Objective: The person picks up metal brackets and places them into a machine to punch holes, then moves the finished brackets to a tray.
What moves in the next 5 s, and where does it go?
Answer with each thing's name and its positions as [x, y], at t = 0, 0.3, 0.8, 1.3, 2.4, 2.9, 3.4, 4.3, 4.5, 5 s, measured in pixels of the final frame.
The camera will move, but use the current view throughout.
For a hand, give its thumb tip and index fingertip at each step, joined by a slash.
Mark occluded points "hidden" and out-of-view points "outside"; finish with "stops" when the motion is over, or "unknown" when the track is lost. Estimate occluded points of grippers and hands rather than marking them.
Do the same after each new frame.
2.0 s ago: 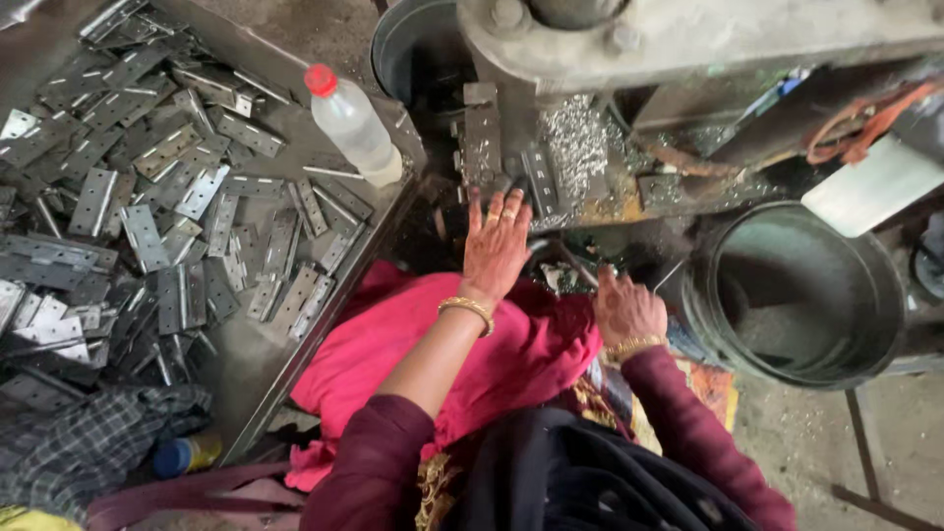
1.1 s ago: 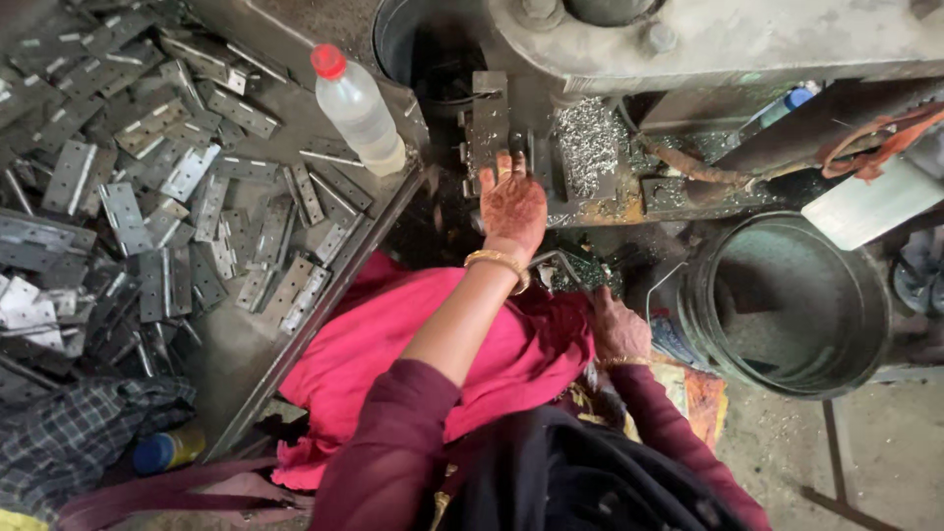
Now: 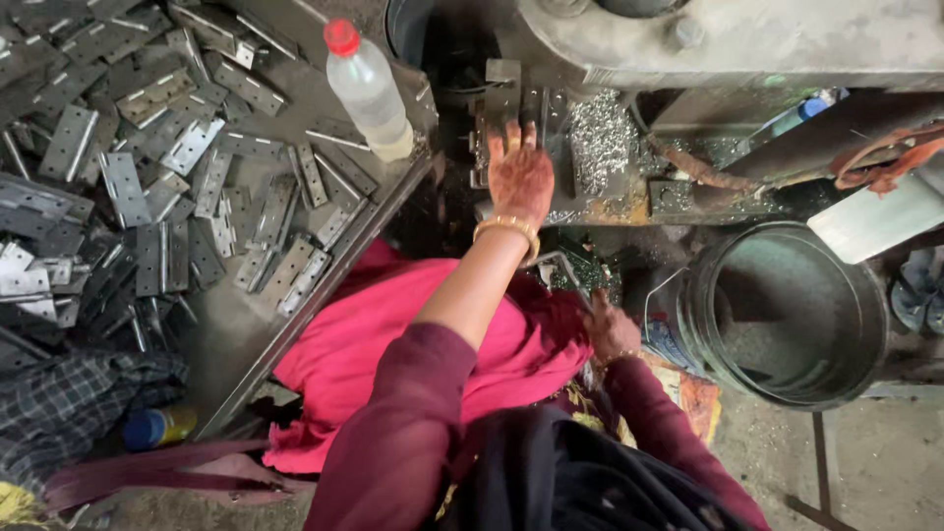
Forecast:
steel hinge bracket: [291, 268] [291, 268] [291, 268] hidden [243, 236] [539, 174] [546, 154] [541, 151] [546, 131] [541, 135]
left hand: [541, 163]/[535, 159] [536, 168]/[530, 172] [354, 192]/[330, 175] [283, 237]/[261, 212] [276, 233]/[276, 237] [524, 192]/[525, 157] [543, 194]/[537, 185] [535, 182]/[529, 171] [540, 172]/[536, 150] [537, 169]/[534, 147]
right hand: [583, 309]/[598, 289] [589, 311]/[602, 294] [578, 317]/[594, 303] [587, 316]/[604, 306] [599, 320]/[613, 295] [604, 320]/[610, 297] [597, 320]/[604, 296] [604, 323]/[615, 297] [594, 319]/[605, 291] [598, 321]/[604, 303]

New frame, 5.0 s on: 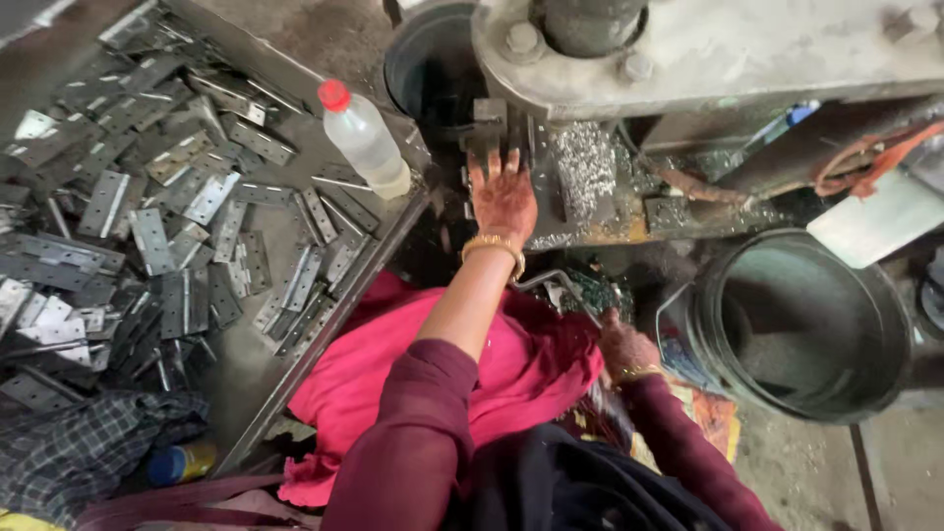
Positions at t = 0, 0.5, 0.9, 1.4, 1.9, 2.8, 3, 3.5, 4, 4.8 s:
steel hinge bracket: [528, 155] [523, 183] [518, 207] [527, 173] [528, 154] [533, 139] [532, 125] stops
steel hinge bracket: [301, 277] [301, 277] [301, 277] [301, 277] [301, 277] [301, 277] [301, 277] [289, 263] [277, 249] [533, 167]
left hand: [528, 187]/[524, 166] [568, 200]/[565, 189] [528, 233]/[524, 212] [528, 208]/[525, 195] [529, 196]/[524, 192] [527, 192]/[521, 179] [533, 185]/[525, 178] [345, 271]/[312, 251] [320, 257]/[293, 237] [539, 199]/[530, 191]
right hand: [605, 331]/[610, 313] [611, 291]/[614, 277] [616, 291]/[618, 272] [611, 325]/[620, 299] [610, 330]/[616, 305] [593, 326]/[604, 307] [605, 326]/[616, 309] [592, 334]/[604, 313] [595, 329]/[606, 318] [599, 319]/[608, 312]

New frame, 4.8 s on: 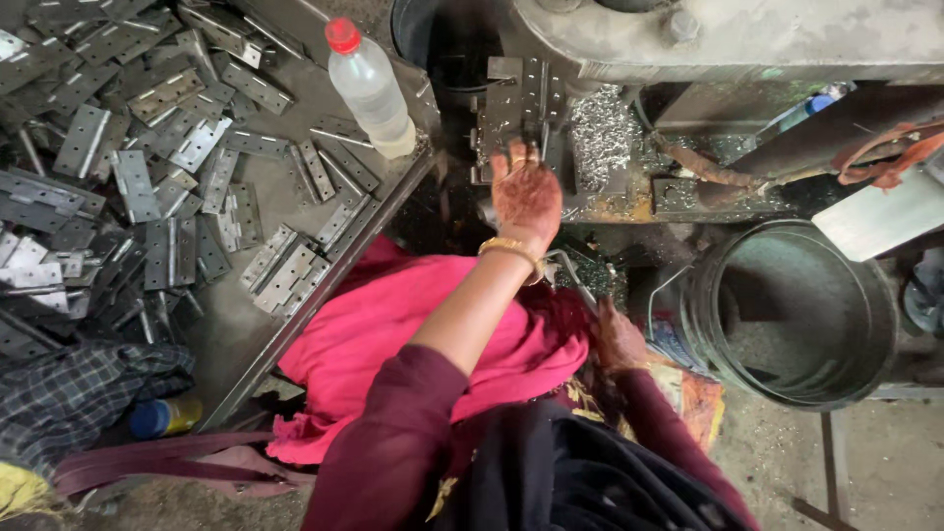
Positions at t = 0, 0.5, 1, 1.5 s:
steel hinge bracket: [541, 148] [544, 142] [535, 128] hidden
left hand: [543, 183]/[535, 174] [533, 174]/[529, 155] [530, 162]/[524, 153] [532, 222]/[530, 192]
right hand: [592, 311]/[602, 304] [584, 309]/[593, 305] [592, 319]/[609, 302] [603, 308]/[613, 288]

